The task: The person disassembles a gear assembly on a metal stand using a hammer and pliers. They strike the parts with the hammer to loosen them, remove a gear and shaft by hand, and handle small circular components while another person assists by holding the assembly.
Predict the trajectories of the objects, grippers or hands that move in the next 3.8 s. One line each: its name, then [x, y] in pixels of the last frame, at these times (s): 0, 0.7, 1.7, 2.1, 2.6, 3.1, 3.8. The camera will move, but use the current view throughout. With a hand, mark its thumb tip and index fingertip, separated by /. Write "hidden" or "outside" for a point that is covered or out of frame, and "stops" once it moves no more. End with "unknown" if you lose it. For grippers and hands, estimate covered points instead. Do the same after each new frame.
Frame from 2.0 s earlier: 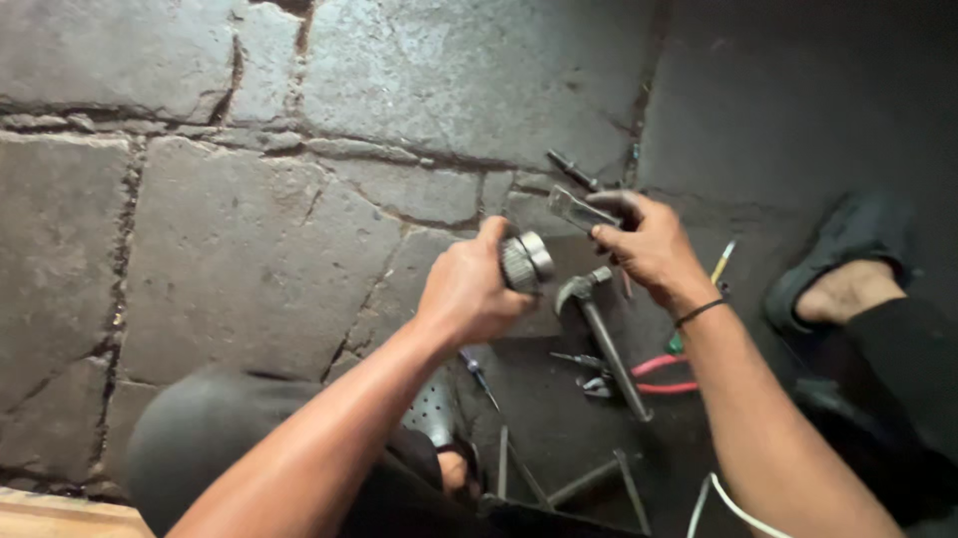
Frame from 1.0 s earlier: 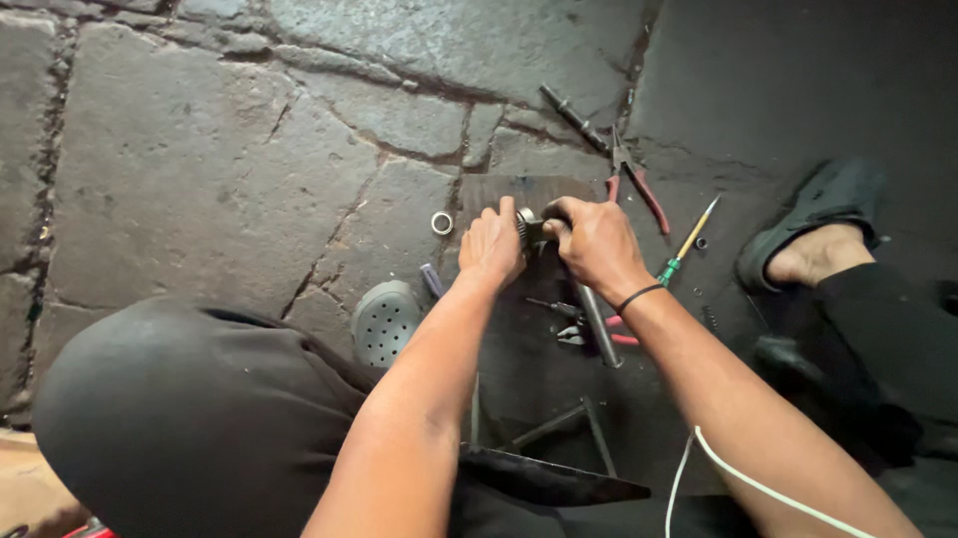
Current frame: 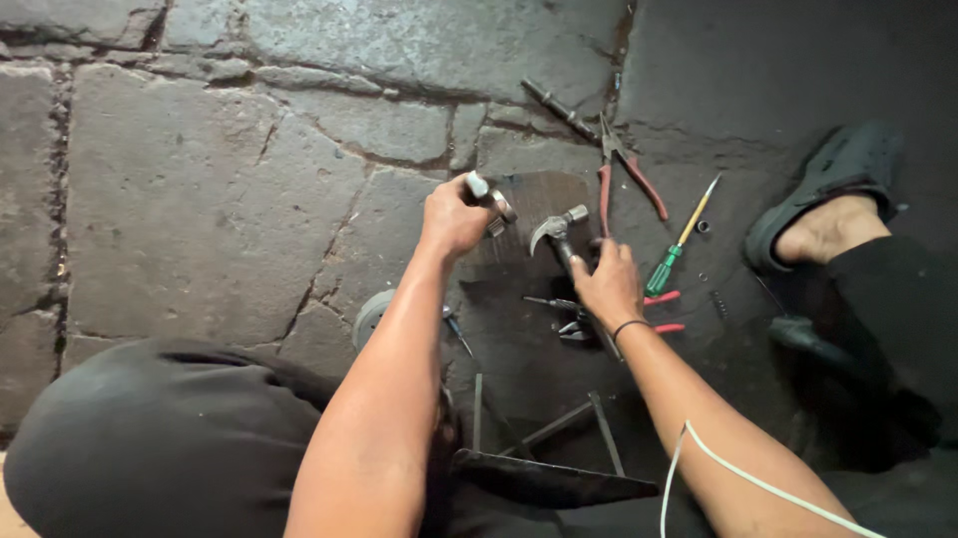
steel claw hammer: [570, 260] [581, 261] [512, 152] [462, 183] [535, 222] [577, 254] [569, 253]
short flat steel chisel: [479, 191] [460, 174] [470, 186] [471, 186] [473, 197] [458, 187] [477, 192]
toothed steel gear: [495, 218] [492, 217] [493, 197] [494, 203] [495, 210] [502, 210] [508, 212]
left hand: [502, 204]/[491, 187] [483, 192]/[476, 177] [480, 196]/[470, 177] [486, 194]/[474, 169] [496, 198]/[474, 185] [494, 188]/[466, 178] [507, 194]/[477, 186]
right hand: [574, 257]/[598, 242] [567, 286]/[595, 256] [521, 174]/[539, 190] [494, 187]/[521, 209] [545, 210]/[541, 246] [580, 226]/[569, 259] [570, 228]/[556, 260]

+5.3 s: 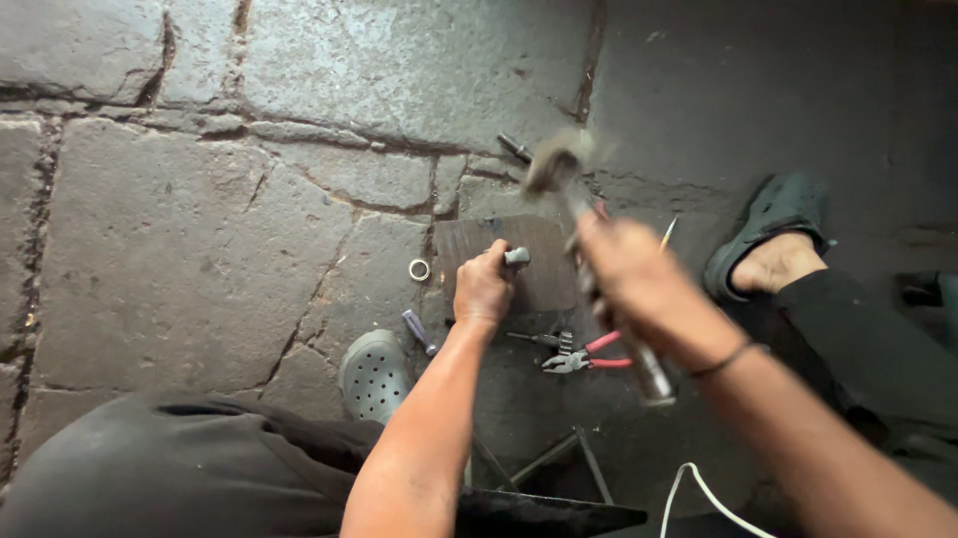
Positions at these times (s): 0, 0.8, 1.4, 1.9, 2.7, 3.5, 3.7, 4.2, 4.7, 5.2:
steel claw hammer: [587, 224] [573, 273] [656, 68] [559, 205] [596, 204] [566, 291] [581, 171] [588, 214] [557, 310] [586, 267]
short flat steel chisel: [513, 259] [519, 257] [508, 251] [509, 259] [510, 262] [505, 265] [514, 273] [517, 274] [515, 277] [482, 239]
left hand: [512, 260]/[507, 249] [514, 263]/[507, 256] [511, 260]/[496, 264] [504, 262]/[493, 262] [506, 266]/[493, 264] [504, 278]/[495, 273] [508, 279]/[493, 271] [504, 282]/[492, 273] [501, 281]/[500, 278] [499, 251]/[486, 246]
right hand: [587, 214]/[581, 259] [565, 279]/[579, 306] [649, 170]/[625, 169] [573, 231]/[587, 253] [581, 249]/[564, 218] [561, 281]/[575, 313] [599, 199]/[590, 231] [604, 224]/[600, 265] [556, 304]/[561, 338] [596, 234]/[572, 272]

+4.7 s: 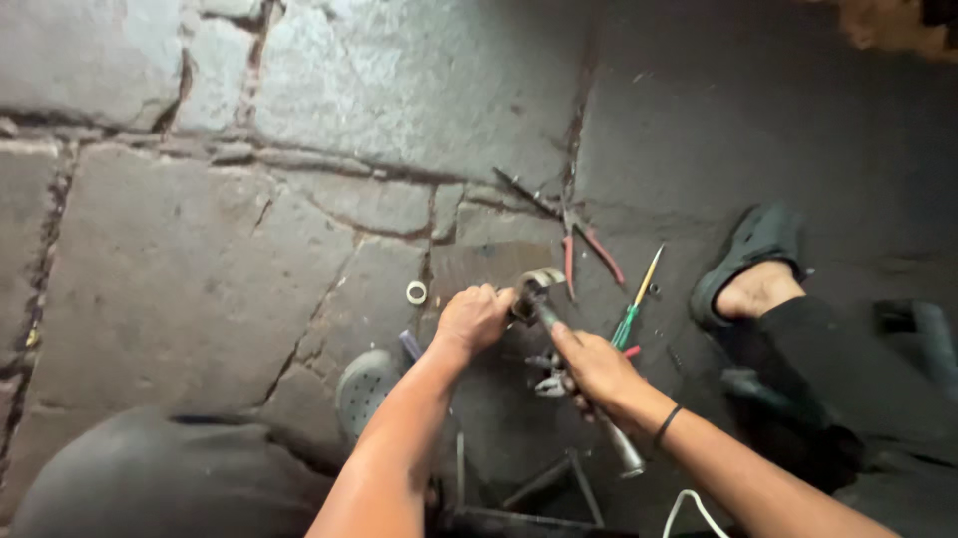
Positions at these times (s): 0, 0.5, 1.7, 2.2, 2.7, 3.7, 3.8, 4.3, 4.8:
steel claw hammer: [560, 336] [588, 295] [566, 328] [597, 349] [625, 276] [594, 310] [590, 312] [579, 319] [576, 324]
short flat steel chisel: [518, 302] [486, 264] [530, 293] [535, 292] [535, 296] [479, 262] [482, 260] [496, 265] [524, 280]
toothed steel gear: hidden [507, 303] hidden hidden hidden [529, 285] stops
left hand: [504, 305]/[502, 302] [503, 277]/[490, 271] [517, 299]/[520, 286] [520, 293]/[521, 287] [522, 300]/[523, 290] [498, 261]/[487, 267] [502, 263]/[488, 269] [514, 270]/[503, 265] [528, 289]/[522, 266]
right hand: [559, 331]/[563, 363] [598, 263]/[575, 300] [565, 309]/[557, 344] [587, 329]/[589, 362] [602, 295]/[612, 310] [596, 294]/[592, 325] [587, 298]/[587, 328] [576, 306]/[574, 335] [571, 307]/[573, 339]

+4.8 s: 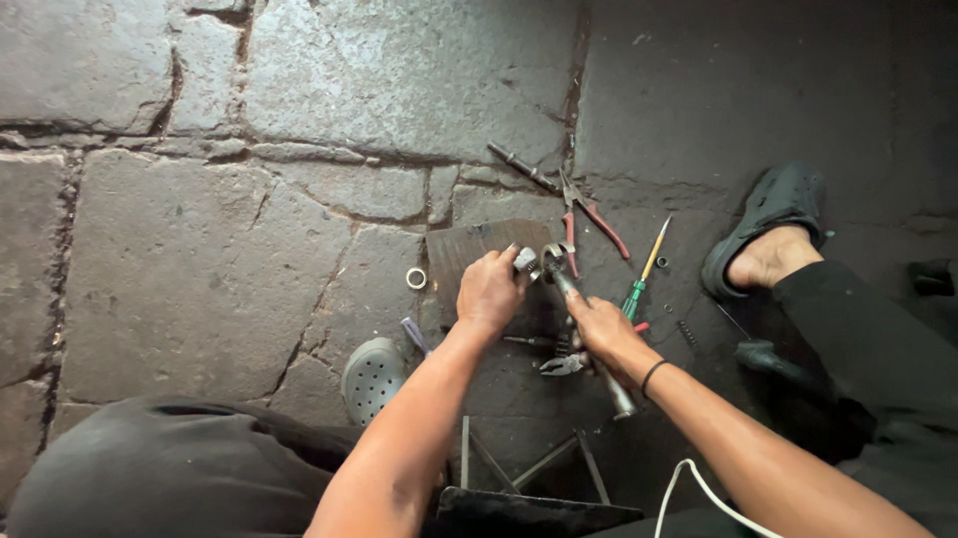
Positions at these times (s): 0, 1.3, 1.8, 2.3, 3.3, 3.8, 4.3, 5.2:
steel claw hammer: [576, 306] [583, 296] [585, 288] [677, 175] [582, 284] [583, 303] [594, 296] [577, 275]
left hand: [526, 273]/[519, 249] [520, 269]/[521, 257] [524, 277]/[525, 254] [518, 270]/[519, 258] [515, 273]/[513, 264] [512, 268]/[512, 262] [512, 269]/[510, 264] [513, 259]/[510, 257]
right hand: [570, 288]/[574, 322] [576, 288]/[589, 320] [576, 287]/[591, 301] [638, 255]/[624, 259] [583, 285]/[590, 315] [575, 295]/[591, 324] [585, 299]/[596, 303] [578, 283]/[588, 303]

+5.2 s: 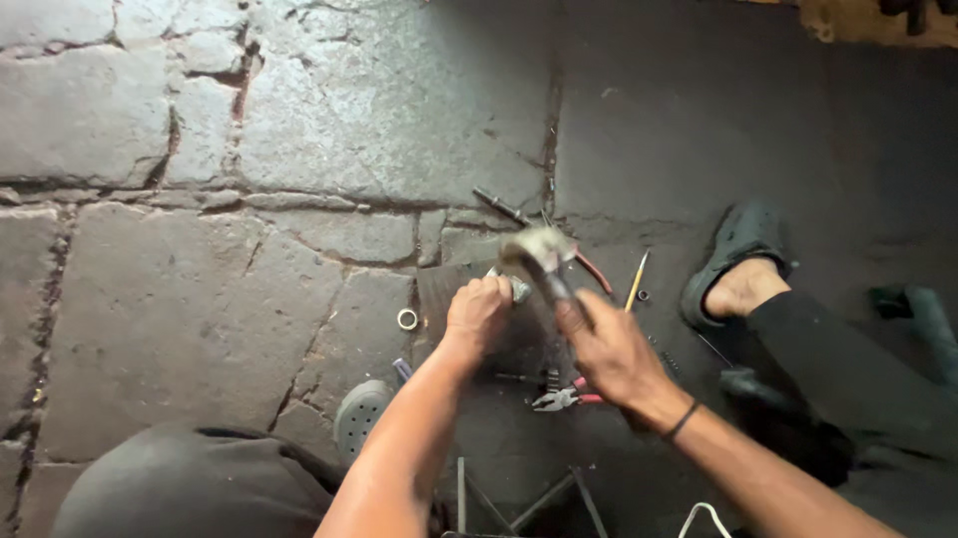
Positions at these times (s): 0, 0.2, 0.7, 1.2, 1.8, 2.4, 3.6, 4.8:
steel claw hammer: [561, 299] [585, 262] [577, 317] [630, 323] [625, 306] [650, 275] stops
short flat steel chisel: [516, 290] [513, 284] [509, 286] [485, 277] [460, 305] [505, 294] stops
toothed steel gear: hidden hidden [505, 284] [503, 285] [503, 285] [500, 291] [569, 337] [596, 302]
stepped steel shaft with collar: hidden hidden [487, 266] [486, 269] [486, 269] [482, 275] hidden [521, 318]
left hand: [498, 287]/[495, 286] [497, 289]/[493, 286] [486, 289]/[484, 282] [482, 284]/[472, 286] [456, 312]/[467, 334] [479, 268]/[457, 266] [535, 286]/[581, 300] [491, 297]/[517, 303]
right hand: [563, 306]/[573, 325] [572, 300]/[579, 287] [573, 320]/[582, 351] [609, 340]/[638, 342] [595, 332]/[629, 323] [486, 311]/[512, 269] [581, 394]/[577, 300] [613, 262]/[555, 280]

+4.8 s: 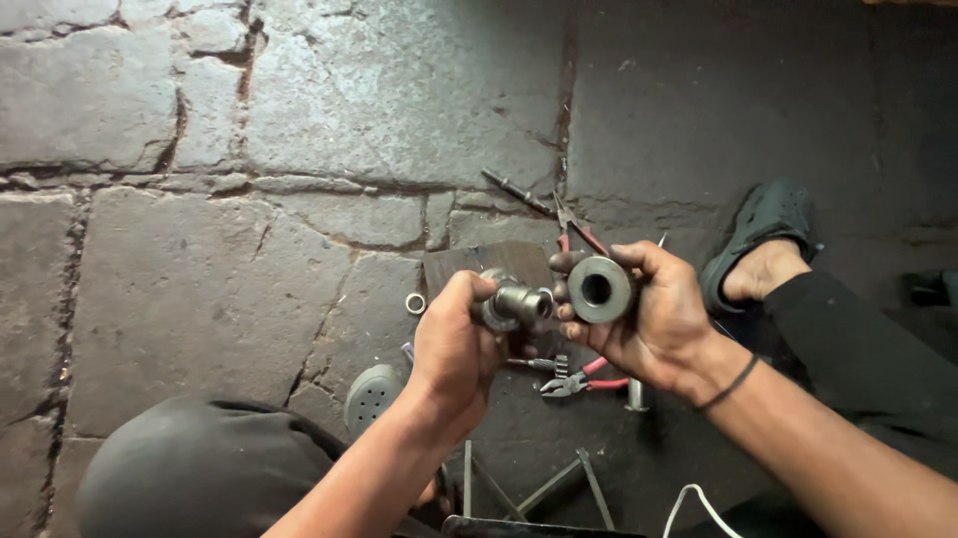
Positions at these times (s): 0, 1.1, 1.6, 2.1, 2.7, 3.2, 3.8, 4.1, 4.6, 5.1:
toothed steel gear: [600, 288] [574, 338] [551, 382] [533, 339] [533, 323] [529, 315] [526, 312] [524, 310] [524, 309] [519, 302]
stepped steel shaft with collar: [516, 303] [541, 395] [539, 434] [536, 405] [529, 382] [523, 372] [520, 367] stops
left hand: [486, 282]/[514, 288] [549, 321]/[564, 356] [545, 361]/[561, 393] [496, 308]/[557, 351] [506, 287]/[557, 326] [510, 283]/[548, 320] [508, 279]/[548, 314] [506, 278]/[547, 310] [505, 275]/[548, 312] [490, 264]/[543, 308]
right hand: [618, 247]/[557, 265] [588, 296]/[542, 307] [562, 335]/[528, 352] [593, 277]/[550, 293] [596, 282]/[564, 290] [576, 304]/[556, 289] [561, 310]/[554, 305] [552, 317]/[552, 306] [555, 312]/[547, 321] [542, 302]/[549, 293]

